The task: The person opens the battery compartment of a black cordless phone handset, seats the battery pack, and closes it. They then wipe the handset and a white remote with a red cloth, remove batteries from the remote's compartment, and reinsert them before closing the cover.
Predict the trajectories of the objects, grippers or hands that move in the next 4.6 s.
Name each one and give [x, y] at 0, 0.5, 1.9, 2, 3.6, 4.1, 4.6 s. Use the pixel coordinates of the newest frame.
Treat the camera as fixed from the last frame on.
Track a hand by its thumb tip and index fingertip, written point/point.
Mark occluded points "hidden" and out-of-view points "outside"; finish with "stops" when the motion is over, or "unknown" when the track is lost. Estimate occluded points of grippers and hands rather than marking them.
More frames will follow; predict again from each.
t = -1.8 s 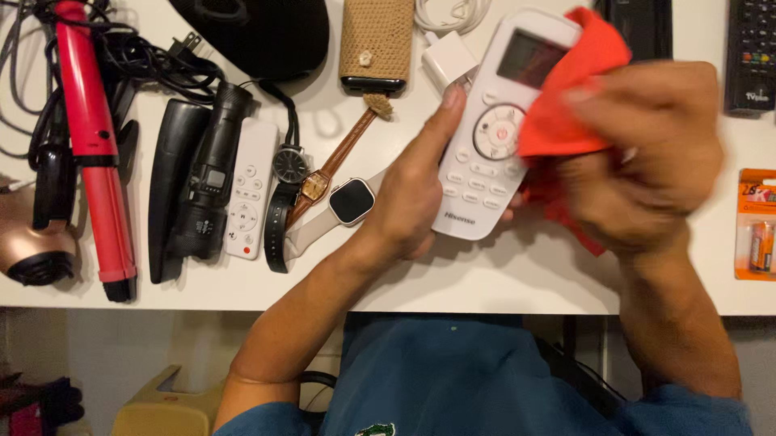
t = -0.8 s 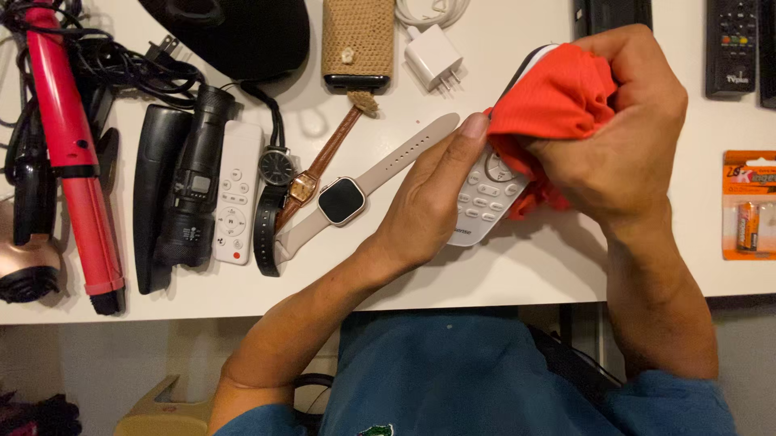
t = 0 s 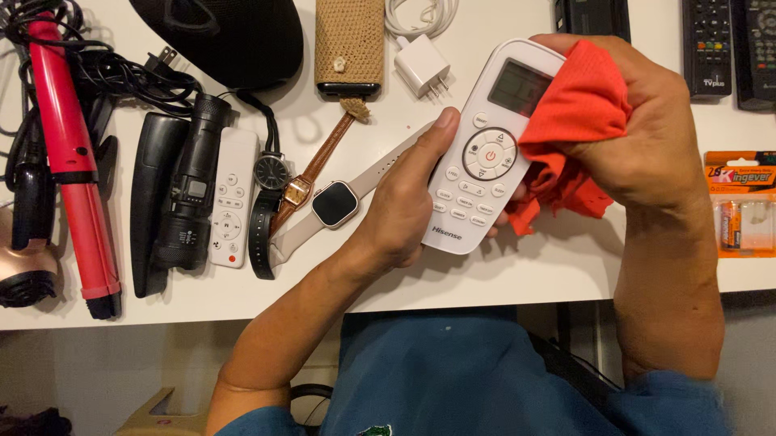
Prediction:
white Hisense remote with display: [491, 148] [496, 162] [495, 140] [498, 145] [540, 122] [603, 86] [625, 73]
red cloth: [572, 121] [579, 111] [572, 215] stops
left hand: [443, 115]/[512, 145] [464, 120]/[532, 166] [436, 117]/[497, 131] [441, 123]/[500, 134] [451, 131]/[473, 142] [526, 192]/[523, 152] [532, 223]/[520, 205]
right hand: [535, 121]/[540, 55] [592, 60]/[578, 78] [576, 85]/[604, 39] [570, 77]/[603, 29] [457, 176]/[491, 53] unknown

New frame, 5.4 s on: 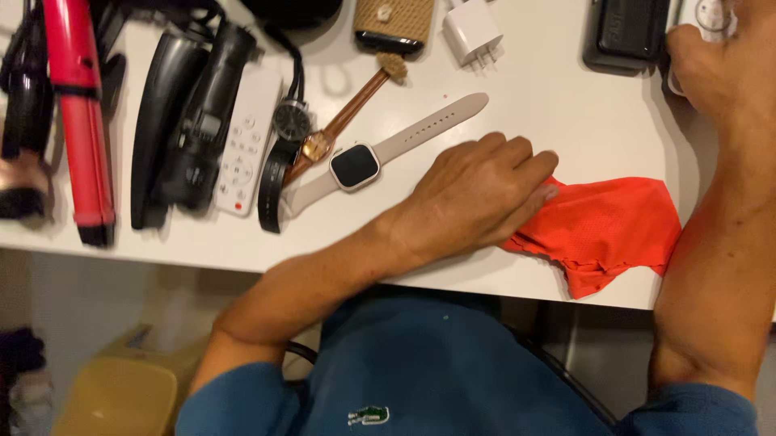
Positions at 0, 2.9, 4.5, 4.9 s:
white Hisense remote with display: [703, 22] outside stops
right hand: [695, 52]/[704, 20] outside unknown

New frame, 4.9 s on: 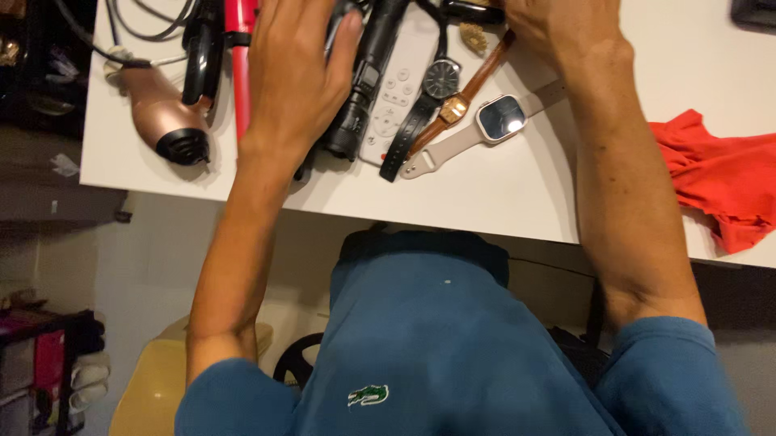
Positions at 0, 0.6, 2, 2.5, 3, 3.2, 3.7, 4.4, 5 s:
slim white remote: [395, 97] [395, 97] [394, 89] [414, 57] [544, 42] [609, 34] [662, 0] outside outside
white battery cover: hidden hidden hidden hidden hidden hidden [630, 50] [616, 21] [628, 25]
left hand: [345, 23]/[338, 3] [354, 62]/[342, 38] [358, 119]/[329, 84] [365, 115]/[335, 75] [567, 91]/[570, 71] [588, 5]/[627, 17] outside outside outside

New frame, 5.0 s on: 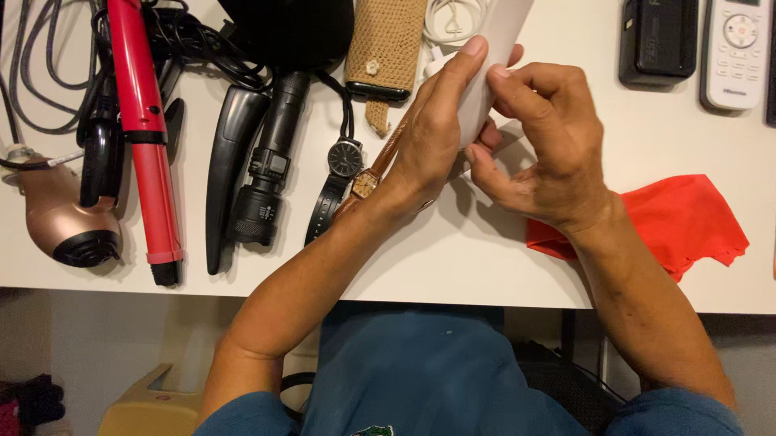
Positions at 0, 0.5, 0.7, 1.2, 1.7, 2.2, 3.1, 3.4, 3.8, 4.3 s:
slim white remote: [491, 61] [505, 44] [510, 39] [519, 69] [516, 74] [511, 72] [504, 89] [482, 92] [493, 101] [497, 103]
white battery cover: [475, 115] hidden hidden hidden hidden hidden [506, 147] [617, 83] [545, 138] [571, 148]
green battery: hidden hidden hidden hidden hidden hidden [481, 137] [466, 128] [472, 136] [477, 143]
green battery: hidden hidden hidden hidden hidden hidden [490, 137] [476, 128] [482, 136] [486, 143]
left hand: [468, 46]/[522, 52] [474, 55]/[517, 54] [478, 57]/[515, 60] [495, 89]/[517, 118] [494, 96]/[521, 119] [496, 86]/[524, 111] [484, 67]/[537, 99] [460, 57]/[516, 69] [472, 65]/[528, 84] [477, 71]/[526, 86]
right hand: [470, 141]/[495, 70] [472, 147]/[504, 74] [476, 149]/[504, 78] [489, 162]/[518, 111] [484, 148]/[525, 120] [480, 146]/[524, 116] [523, 140]/[556, 97] [605, 120]/[614, 102] [535, 141]/[548, 126] [537, 142]/[546, 127]

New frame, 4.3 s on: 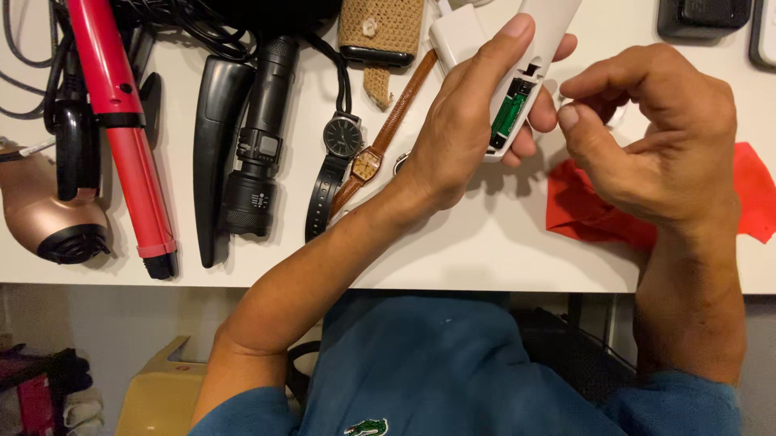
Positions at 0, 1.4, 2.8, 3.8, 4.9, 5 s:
slim white remote: [531, 63] [523, 44] [506, 32] outside [514, 4] [524, 19]
green battery: [504, 114] [499, 101] [489, 81] hidden [615, 38] [623, 39]
green battery: [515, 114] [512, 101] [507, 74] [552, 104] [658, 40] [657, 40]
left hand: [511, 22]/[566, 40] [496, 4]/[569, 26] [473, 1]/outside [498, 30]/outside [495, 6]/outside [502, 7]/[541, 9]
right hand: [575, 110]/[588, 92] [527, 109]/[554, 68] [498, 106]/[507, 94] [505, 89]/[491, 74] [619, 41]/[628, 47] [629, 46]/[644, 45]

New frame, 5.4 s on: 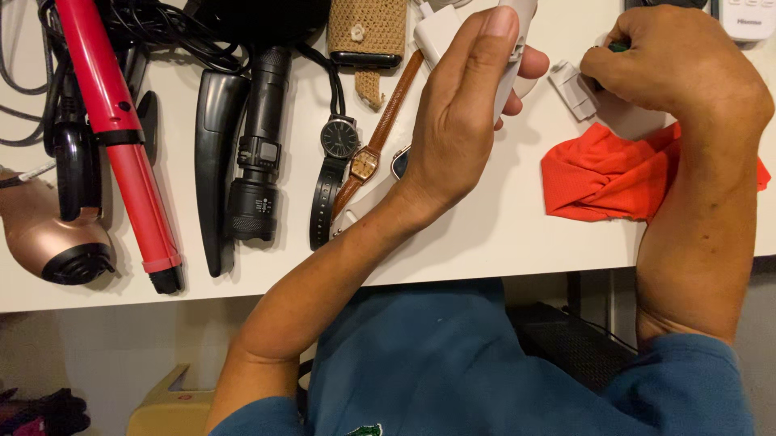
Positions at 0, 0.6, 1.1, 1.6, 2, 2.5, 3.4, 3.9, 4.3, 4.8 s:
red cloth: [616, 173] [616, 173] [616, 173] [616, 173] [616, 173] [616, 173] [616, 173] [616, 173] [627, 165] [564, 164]
slim white remote: [514, 42] [520, 49] [516, 55] [493, 48] [496, 53] [496, 51] [522, 50] [533, 48] [522, 78] [523, 82]
green battery: [594, 80] [608, 66] [608, 65] [605, 74] stops
green battery: [618, 47] hidden hidden [627, 96] hidden hidden hidden [635, 75] stops
left hand: [497, 17]/[533, 49] [506, 20]/[539, 38] [500, 20]/[533, 41] [475, 17]/[514, 45] [479, 15]/[517, 39] [479, 19]/[516, 26] [509, 20]/[533, 11] [515, 33]/[538, 7] [510, 36]/[545, 59] [511, 76]/[525, 69]
right hand: [595, 64]/[620, 59] [592, 64]/[623, 57] [594, 69]/[629, 62] [593, 61]/[629, 46] [529, 102]/[534, 77] [510, 108]/[518, 81] [615, 32]/[589, 28] [699, 109]/[702, 102] [650, 163]/[671, 150] [557, 157]/[577, 131]

